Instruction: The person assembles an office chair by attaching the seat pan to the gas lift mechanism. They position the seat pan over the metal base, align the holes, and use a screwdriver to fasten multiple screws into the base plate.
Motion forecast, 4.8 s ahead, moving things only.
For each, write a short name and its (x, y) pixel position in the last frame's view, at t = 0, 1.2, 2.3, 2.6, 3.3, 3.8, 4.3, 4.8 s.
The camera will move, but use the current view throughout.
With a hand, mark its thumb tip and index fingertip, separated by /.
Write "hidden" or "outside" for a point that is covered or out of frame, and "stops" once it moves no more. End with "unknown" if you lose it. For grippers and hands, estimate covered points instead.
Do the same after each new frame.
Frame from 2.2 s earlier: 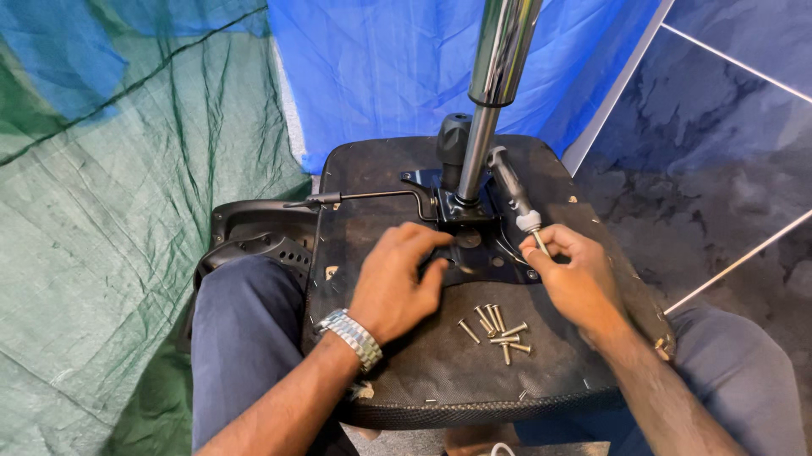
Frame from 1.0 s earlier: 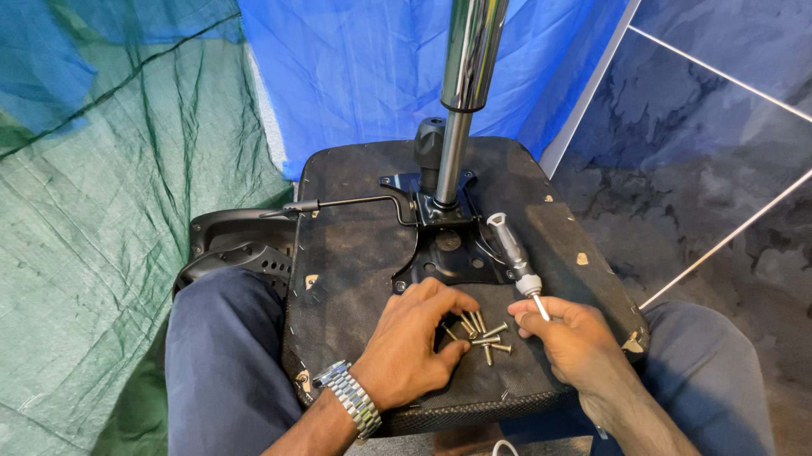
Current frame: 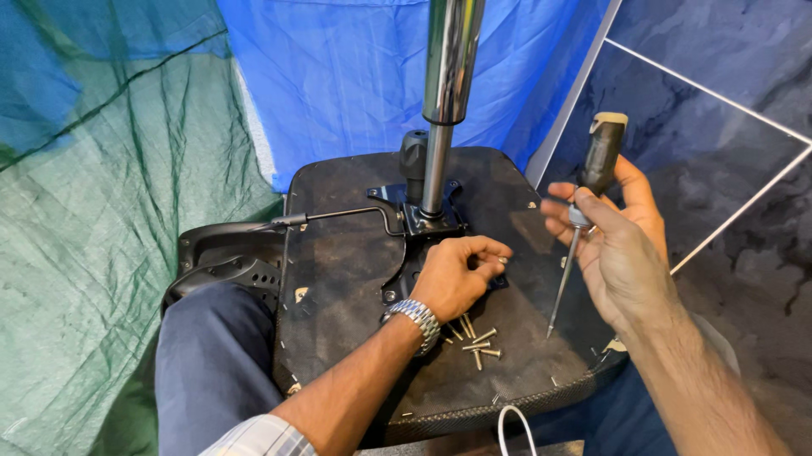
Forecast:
black and grey screwdriver: (580, 217) (564, 181) (569, 185) (566, 188) (538, 170) (524, 172) (529, 173) (554, 168)
left hand: (499, 263)/(503, 252) (498, 279)/(497, 270) (497, 279)/(490, 272) (498, 280)/(492, 275) (492, 276)/(493, 271) (497, 199)/(499, 169) (550, 140)/(518, 113) (495, 268)/(506, 256)
right hand: (582, 194)/(598, 155) (566, 171)/(681, 96) (561, 170)/(666, 95) (551, 167)/(659, 99) (554, 116)/(582, 68) (540, 109)/(556, 67) (514, 108)/(553, 70) (566, 122)/(603, 64)

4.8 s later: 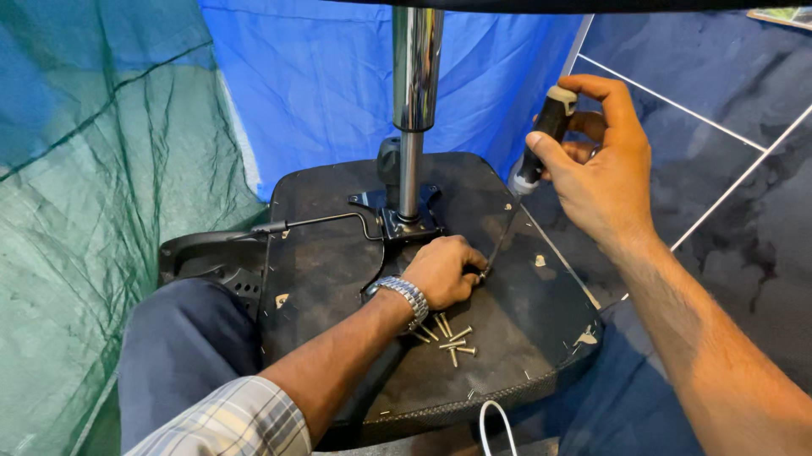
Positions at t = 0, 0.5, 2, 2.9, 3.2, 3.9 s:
black and grey screwdriver: (524, 181) (513, 192) (556, 185) (547, 188) (541, 188) (536, 189)
left hand: (475, 278)/(485, 265) (457, 271)/(474, 266) (479, 271)/(470, 274) (472, 275)/(476, 268) (475, 273)/(475, 270) (478, 280)/(476, 263)
right hand: (534, 138)/(565, 86) (524, 148)/(554, 96) (580, 141)/(629, 94) (569, 144)/(616, 95) (562, 144)/(604, 95) (549, 142)/(592, 93)

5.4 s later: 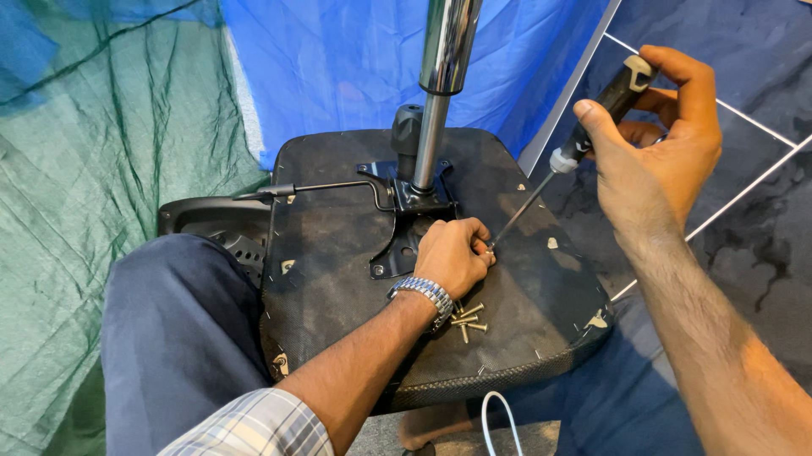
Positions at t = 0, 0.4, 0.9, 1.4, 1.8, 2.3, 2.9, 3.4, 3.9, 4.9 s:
black and grey screwdriver: (563, 160) (558, 157) (548, 158) (538, 165) (535, 157) (537, 155) (550, 153) (549, 157) (540, 153) (534, 143)
silver screw: (490, 250) (490, 253) (487, 257) (487, 259) (487, 251) (494, 247) (494, 247) (493, 248) (492, 246) (489, 227)
left hand: (491, 259)/(484, 246) (490, 260)/(485, 240) (564, 153)/(549, 93) (573, 142)/(553, 97) (567, 127)/(549, 98) (499, 172)/(501, 150) (557, 146)/(549, 117) (590, 136)/(566, 98) (579, 119)/(562, 102) (578, 110)/(551, 84)
right hand: (584, 105)/(642, 52) (582, 97)/(624, 53) (585, 88)/(619, 60) (556, 85)/(599, 75) (547, 59)/(588, 58) (570, 61)/(596, 56) (587, 81)/(605, 65) (572, 73)/(607, 64) (582, 78)/(602, 65) (567, 74)/(586, 61)

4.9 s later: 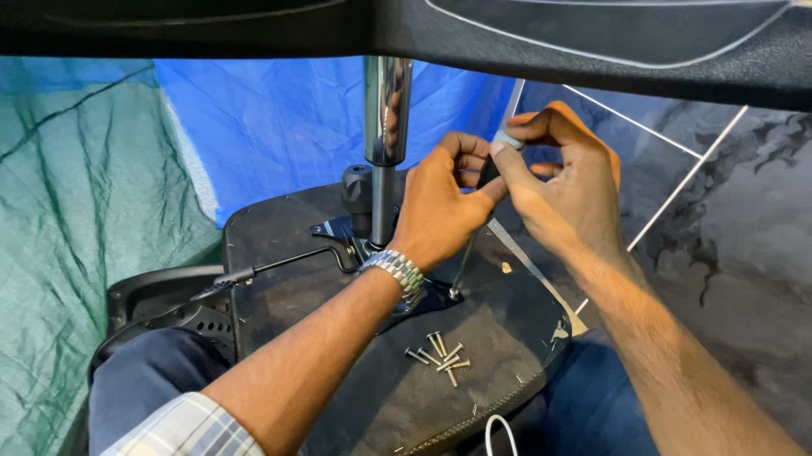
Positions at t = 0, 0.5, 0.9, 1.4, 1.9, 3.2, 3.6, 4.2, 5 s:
black and grey screwdriver: (483, 209) (490, 223) (501, 213) (489, 219) stops
left hand: (518, 177)/(491, 152) (527, 191)/(496, 147) (528, 191)/(507, 153) (525, 187)/(493, 158) (522, 191)/(505, 161) (520, 202)/(488, 145) (511, 201)/(480, 142) (518, 206)/(494, 162) (518, 201)/(480, 147)
right hand: (502, 152)/(517, 139) (504, 146)/(531, 146) (511, 134)/(544, 138) (505, 139)/(528, 145) (513, 148)/(526, 148) (502, 152)/(524, 141) (513, 152)/(529, 146) (500, 151)/(525, 144) (498, 154)/(518, 138)

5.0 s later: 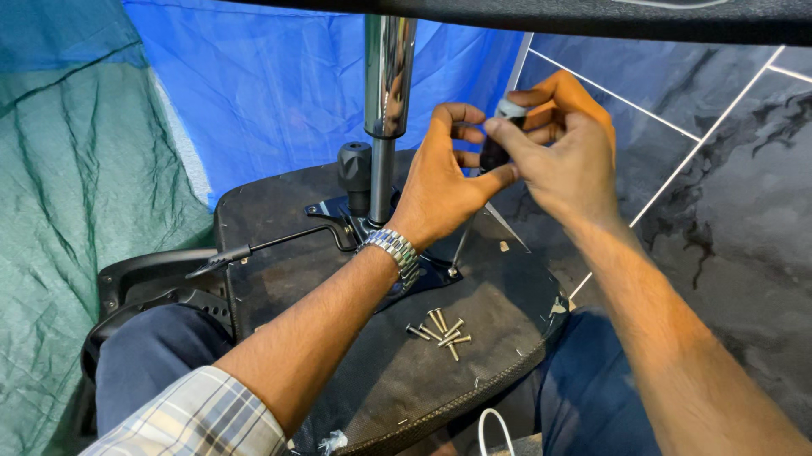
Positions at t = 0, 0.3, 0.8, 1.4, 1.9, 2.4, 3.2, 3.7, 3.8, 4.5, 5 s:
left hand: (514, 172)/(476, 116) (506, 162)/(474, 112) (507, 161)/(486, 129) (511, 169)/(462, 100) (510, 164)/(473, 120) (512, 172)/(473, 127) (504, 176)/(487, 139) (506, 169)/(481, 129) (503, 165)/(478, 126) (504, 166)/(485, 132) (510, 176)/(482, 138)

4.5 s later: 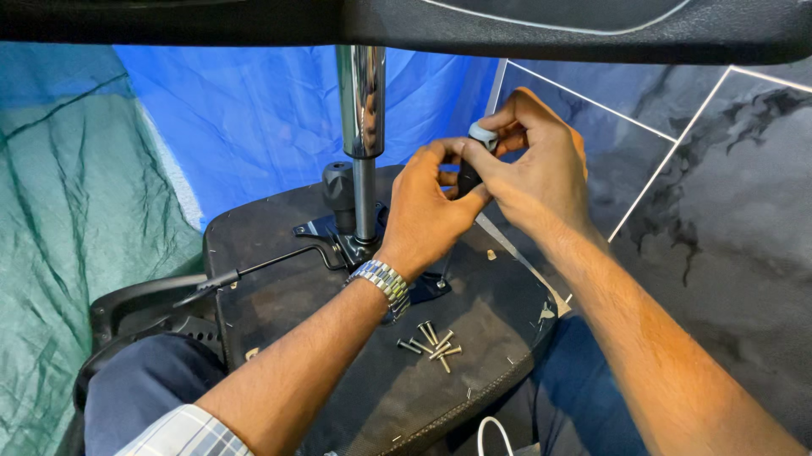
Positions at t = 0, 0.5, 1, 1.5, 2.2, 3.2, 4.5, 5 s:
left hand: (485, 182)/(465, 151) (491, 192)/(463, 157) (488, 183)/(463, 156) (490, 173)/(465, 150) (485, 172)/(469, 138) (483, 175)/(449, 122) (484, 178)/(447, 122) (481, 182)/(456, 131)

